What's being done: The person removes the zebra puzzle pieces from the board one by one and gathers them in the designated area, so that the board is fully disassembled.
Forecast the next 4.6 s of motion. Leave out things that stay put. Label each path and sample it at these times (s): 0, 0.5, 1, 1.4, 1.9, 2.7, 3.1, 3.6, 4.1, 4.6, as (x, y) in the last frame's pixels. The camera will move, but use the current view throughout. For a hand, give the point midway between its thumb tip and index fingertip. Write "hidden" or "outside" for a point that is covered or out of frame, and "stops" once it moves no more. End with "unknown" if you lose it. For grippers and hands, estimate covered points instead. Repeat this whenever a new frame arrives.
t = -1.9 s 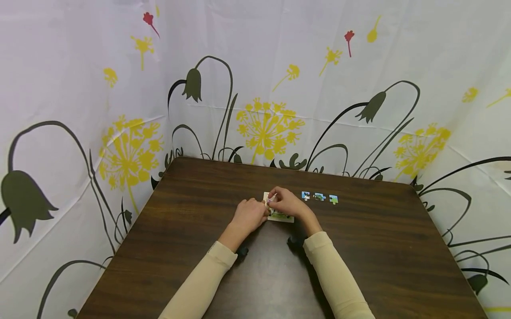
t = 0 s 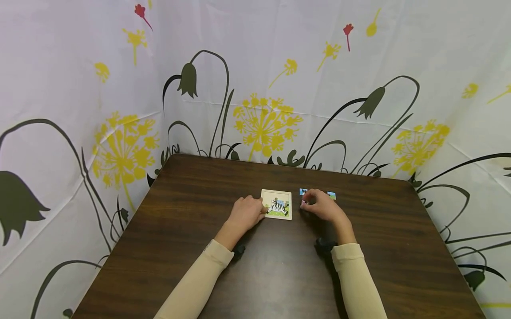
right hand: (291, 202) (294, 204) (296, 205) (296, 204) (296, 203) (270, 199) (264, 200) stops

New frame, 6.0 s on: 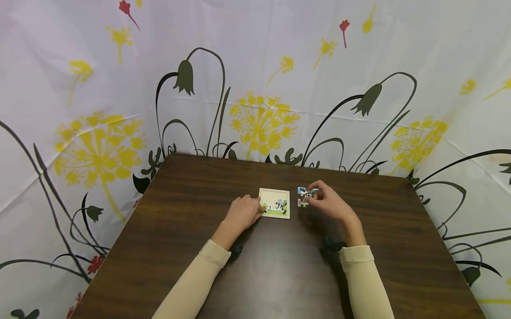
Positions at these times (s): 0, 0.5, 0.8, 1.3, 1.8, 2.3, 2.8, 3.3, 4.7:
zebra-striped center puzzle piece: (311, 193) (319, 202) stops
left hand: (254, 210) (254, 210) (254, 210) (254, 210) (254, 210) (255, 210) (254, 209) (256, 211) (256, 199)
right hand: (296, 194) (306, 201) (304, 201) (306, 204) (307, 204) (306, 198) (276, 201) (268, 204) (269, 204)

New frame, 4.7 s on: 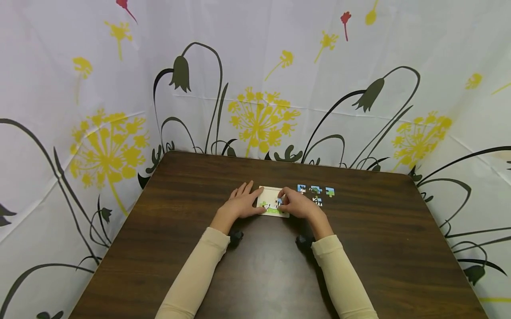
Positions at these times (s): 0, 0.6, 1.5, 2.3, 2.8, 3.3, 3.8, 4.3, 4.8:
blue and green puzzle piece with zebra rump: (279, 201) (279, 201) (281, 200) (280, 198) (291, 192) (312, 194) (328, 198) (334, 204) (331, 204)
right hand: (269, 203) (269, 202) (269, 201) (268, 199) (278, 193) (298, 195) (315, 199) (321, 204) (323, 204)

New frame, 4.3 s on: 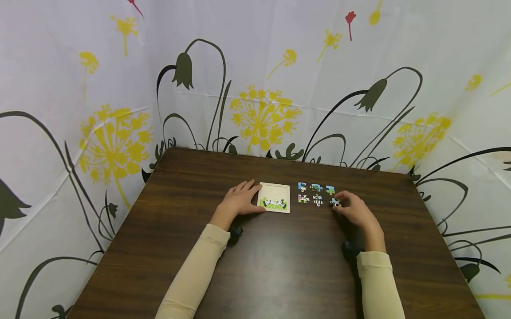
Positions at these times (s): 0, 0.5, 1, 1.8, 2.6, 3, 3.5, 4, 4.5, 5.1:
right hand: (322, 202) (323, 202) (322, 202) (323, 202) (301, 192) (262, 199) (254, 202) stops

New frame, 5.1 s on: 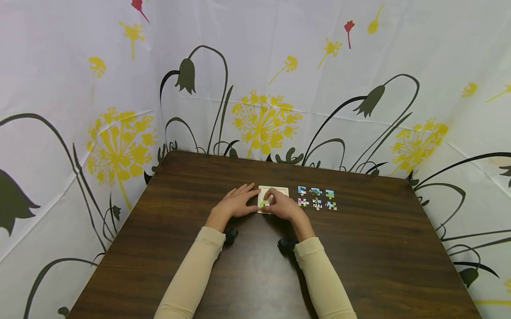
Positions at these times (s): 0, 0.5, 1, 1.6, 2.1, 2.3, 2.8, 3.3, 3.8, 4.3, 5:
green corner puzzle piece with dark leaf: (264, 204) (266, 203) (265, 204) (265, 206) (269, 204) (272, 204) (286, 204) (303, 211) (304, 214) stops
right hand: (253, 205) (253, 204) (255, 203) (257, 201) (260, 199) (264, 198) (277, 199) (295, 204) (296, 208) (294, 214) (294, 215)

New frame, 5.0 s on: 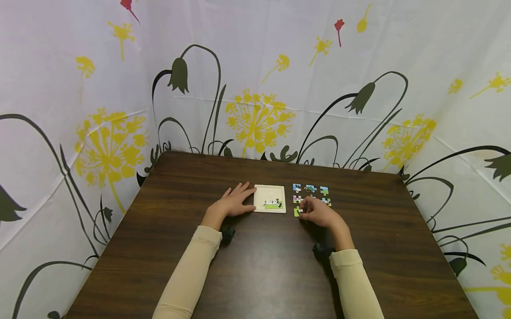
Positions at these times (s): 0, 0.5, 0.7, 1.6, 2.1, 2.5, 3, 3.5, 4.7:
right hand: (289, 212) (290, 209) (280, 204) (254, 201) stops

